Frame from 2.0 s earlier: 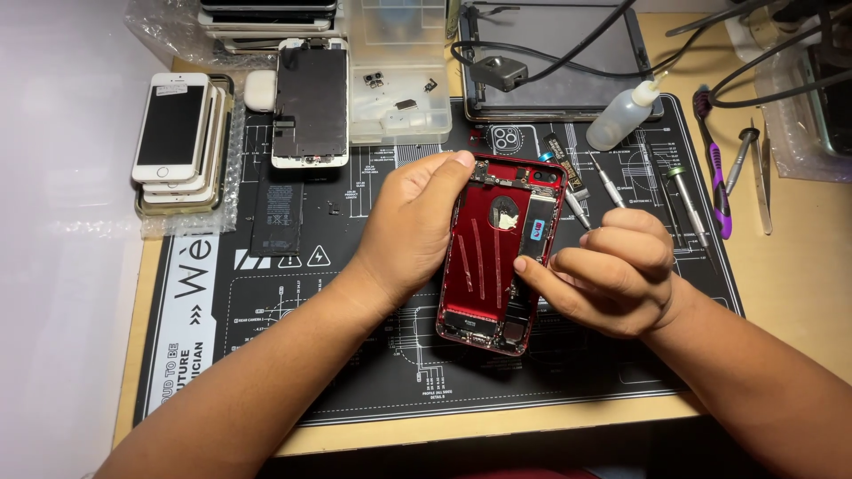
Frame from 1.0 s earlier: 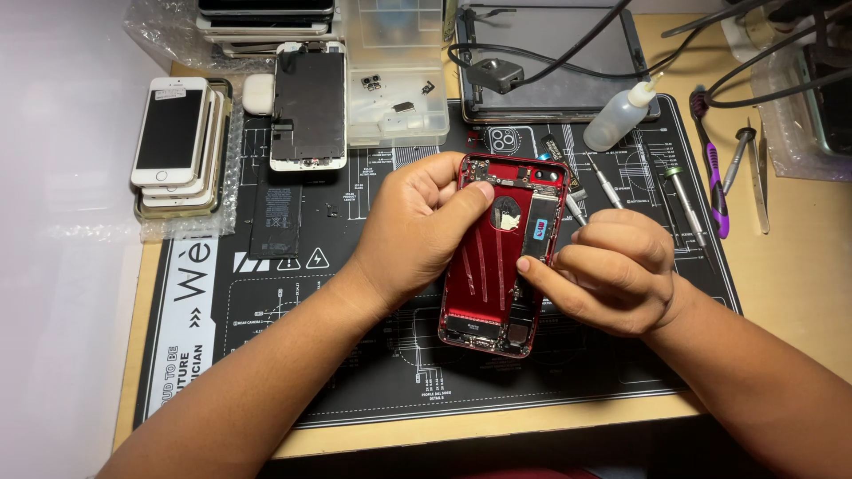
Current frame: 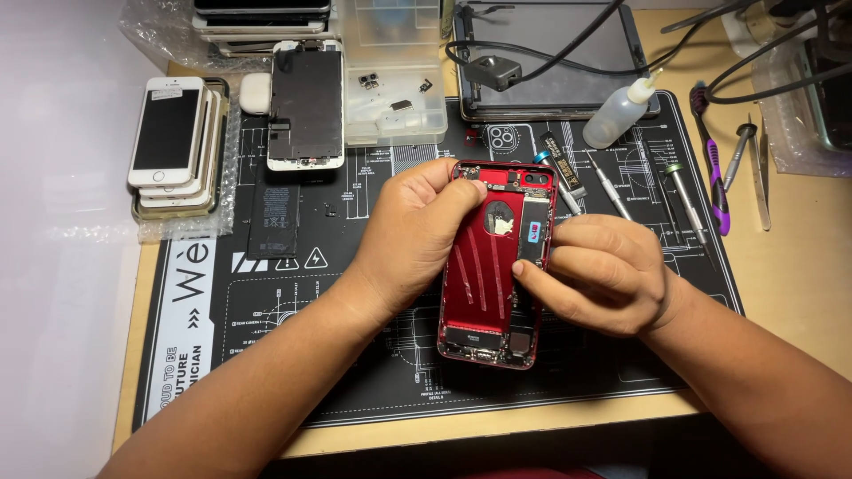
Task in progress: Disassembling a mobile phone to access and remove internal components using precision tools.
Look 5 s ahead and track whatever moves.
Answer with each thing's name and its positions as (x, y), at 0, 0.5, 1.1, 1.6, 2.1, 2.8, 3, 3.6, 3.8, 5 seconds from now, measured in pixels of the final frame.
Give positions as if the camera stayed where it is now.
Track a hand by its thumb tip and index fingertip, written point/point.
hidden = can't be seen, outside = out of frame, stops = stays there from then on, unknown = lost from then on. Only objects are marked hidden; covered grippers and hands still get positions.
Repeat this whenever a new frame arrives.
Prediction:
red phone housing: (495, 263) (493, 272) (489, 282) (487, 284) (490, 285) (482, 261) (486, 269) (494, 279) (495, 280) (505, 252)
left hand: (486, 188)/(491, 198) (512, 201)/(504, 180) (511, 210)/(500, 186) (510, 211)/(502, 189) (511, 213)/(501, 190) (504, 192)/(490, 168) (507, 204)/(495, 180) (523, 232)/(516, 213) (522, 231)/(513, 212) (485, 193)/(470, 169)
right hand: (536, 264)/(522, 272) (534, 270)/(520, 275) (536, 274)/(524, 281) (528, 268)/(516, 285) (537, 264)/(518, 283) (576, 237)/(582, 260) (567, 191)/(543, 192) (540, 216)/(550, 244) (541, 216)/(548, 243) (520, 228)/(508, 203)

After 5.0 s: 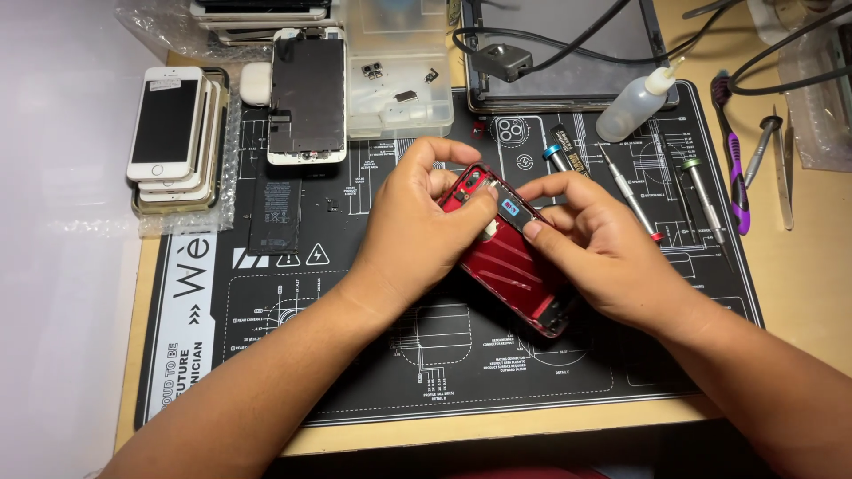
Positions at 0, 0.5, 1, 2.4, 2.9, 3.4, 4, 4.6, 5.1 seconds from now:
red phone housing: (511, 253) (512, 288) (510, 292) (516, 299) stops
small black metal bracket: (431, 75) (431, 75) (431, 75) (431, 75) (431, 68) (430, 62) (448, 284) stops
left hand: (491, 192)/(476, 166) (486, 264)/(478, 251) (480, 263)/(472, 254) (396, 105)/(394, 100) (427, 72)/(414, 72) (412, 64)/(408, 72) (440, 282)/(438, 287) (445, 282)/(437, 287) (449, 286)/(440, 292)
right hand: (528, 228)/(515, 201) (520, 272)/(513, 259) (512, 260)/(509, 258) (502, 268)/(494, 265) stops

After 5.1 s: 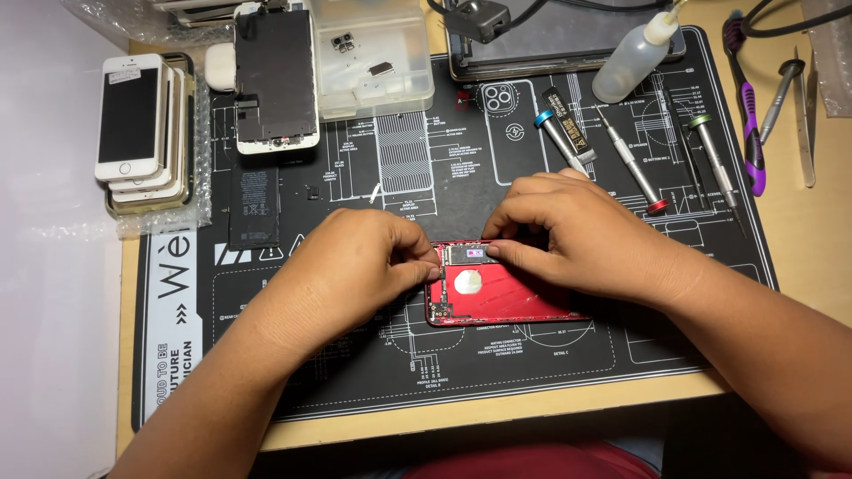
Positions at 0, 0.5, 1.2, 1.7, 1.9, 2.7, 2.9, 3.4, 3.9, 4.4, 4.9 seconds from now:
left hand: (436, 270)/(428, 276) (428, 278)/(424, 275) (431, 275)/(424, 273) (426, 273)/(420, 275) (431, 270)/(423, 271) (419, 265)/(425, 269) (417, 257)/(424, 258) (421, 273)/(418, 277) (424, 267)/(426, 265) (420, 267)/(427, 265) (417, 268)/(427, 271)
right hand: (490, 252)/(487, 245) (493, 250)/(487, 244) (491, 251)/(485, 245) (490, 252)/(484, 243) (487, 255)/(481, 241) (465, 296)/(448, 268) stops

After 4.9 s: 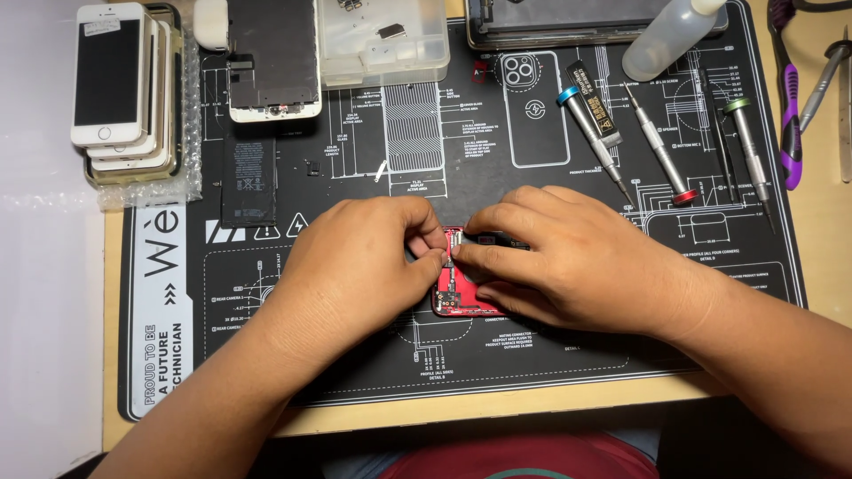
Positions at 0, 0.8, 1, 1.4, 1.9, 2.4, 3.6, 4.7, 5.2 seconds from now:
green-capped screwdriver: (751, 152) (751, 152) (751, 152) (751, 152) (751, 152) (751, 152) hidden (751, 148) (699, 119)
left hand: (426, 254)/(436, 257) (425, 256)/(432, 256) (423, 254)/(433, 257) (425, 241)/(427, 245) (429, 250)/(426, 242) (427, 256)/(420, 232) (344, 178)/(344, 184) (408, 197)/(409, 201) (412, 190)/(394, 198)
right hand: (476, 287)/(456, 251) (489, 278)/(460, 255) (485, 282)/(460, 253) (477, 288)/(461, 253) (480, 288)/(458, 253) (479, 291)/(461, 254) (677, 96)/(686, 106) (742, 133)/(767, 149) (703, 84)/(699, 105)

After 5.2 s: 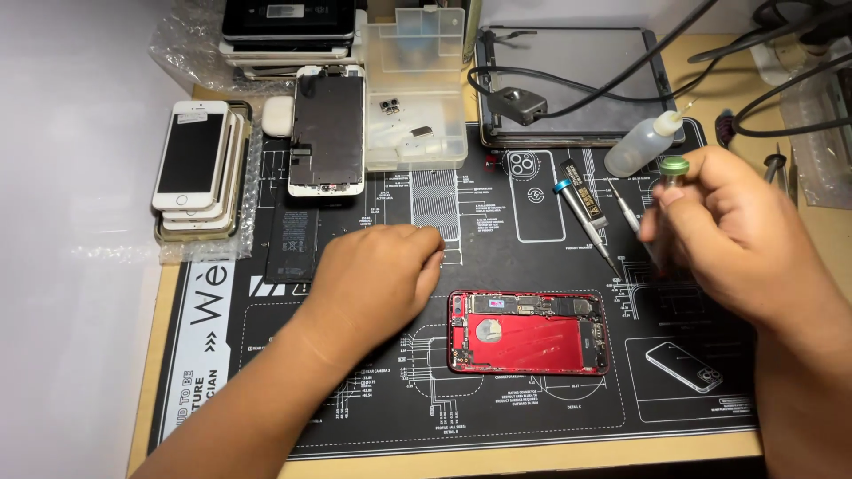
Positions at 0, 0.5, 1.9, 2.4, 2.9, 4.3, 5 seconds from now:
green-capped screwdriver: (666, 216) (552, 227) (450, 128) (443, 102) (428, 113) (466, 168) (487, 156)
left hand: (434, 258)/(418, 264) (410, 265)/(421, 265) (420, 252)/(420, 246) (423, 257)/(414, 266) (416, 250)/(414, 254) (401, 222)/(394, 202) (435, 252)/(427, 252)
right hand: (666, 190)/(665, 204) (541, 237)/(541, 225) (439, 128)/(444, 124) (438, 124)/(432, 121) (430, 134)/(424, 129) (451, 183)/(458, 186) (464, 169)/(462, 168)

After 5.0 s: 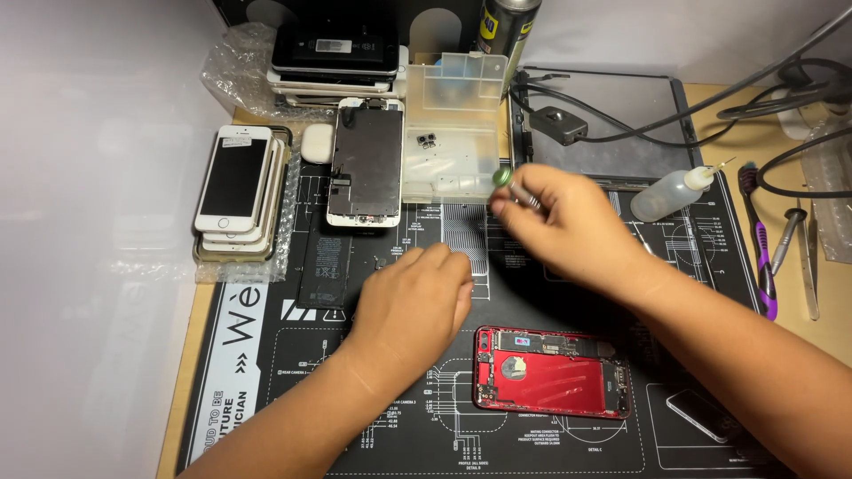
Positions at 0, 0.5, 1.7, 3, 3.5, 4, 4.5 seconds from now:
green-capped screwdriver: (526, 198) (505, 157) (510, 161) (505, 163) (497, 163) (448, 145) (437, 145)
small dark rectangular cover plate: hidden (468, 283) (395, 197) (388, 220) (372, 209) hidden hidden
left hand: (467, 287)/(458, 284) (462, 299)/(453, 298) (386, 213)/(379, 224) (402, 214)/(409, 206) (394, 201)/(397, 200) (387, 199)/(387, 191) (386, 198)/(388, 191)
right hand: (500, 207)/(498, 206) (495, 164)/(475, 163) (501, 173)/(490, 159) (493, 168)/(487, 160) (488, 170)/(475, 164) (440, 160)/(434, 156) (433, 157)/(438, 146)

